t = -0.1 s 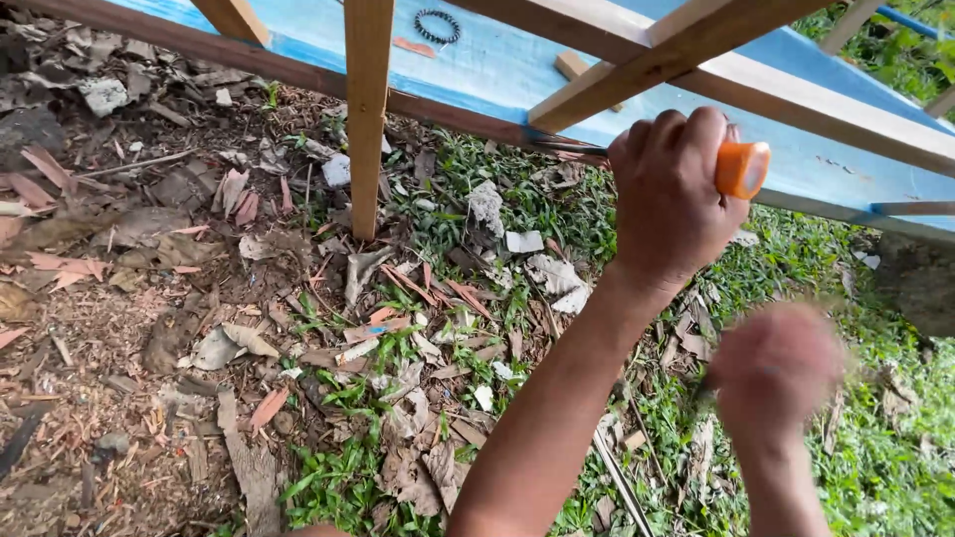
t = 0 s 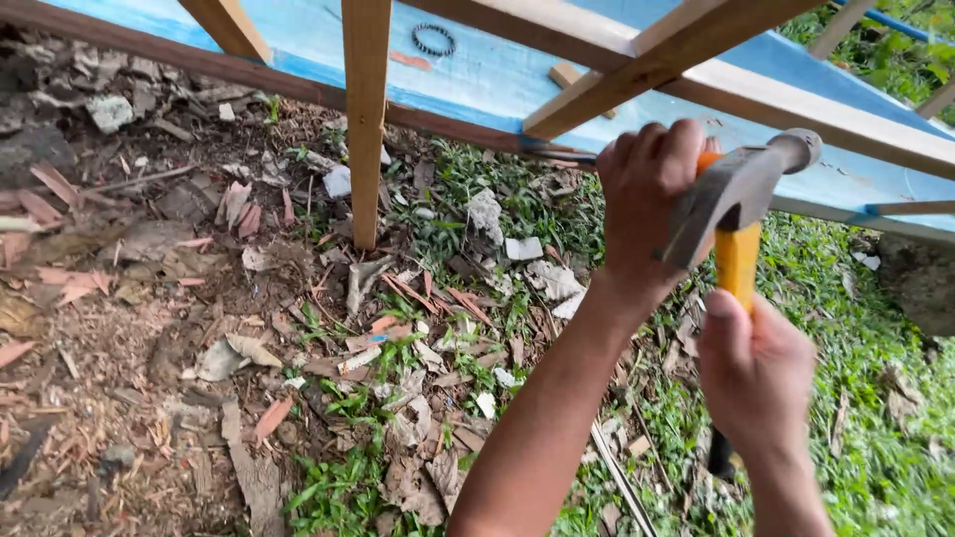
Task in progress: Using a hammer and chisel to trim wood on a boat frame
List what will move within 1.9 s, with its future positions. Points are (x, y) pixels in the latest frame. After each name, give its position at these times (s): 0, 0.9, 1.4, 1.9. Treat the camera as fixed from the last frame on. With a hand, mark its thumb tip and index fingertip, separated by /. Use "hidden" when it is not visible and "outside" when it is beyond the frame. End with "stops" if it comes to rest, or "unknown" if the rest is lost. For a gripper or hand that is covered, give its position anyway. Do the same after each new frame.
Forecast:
orange-handled chisel: (701, 161) (768, 215) (756, 213) (766, 207)
claw hammer with yellow and black handle: (736, 268) (883, 350) (891, 346) (907, 356)
left hand: (738, 166)/(701, 166) (803, 197)/(766, 195) (787, 193)/(755, 193) (788, 190)/(758, 189)
right hand: (723, 300)/(707, 350) (891, 354)/(820, 401) (897, 356)/(823, 398) (920, 371)/(852, 403)

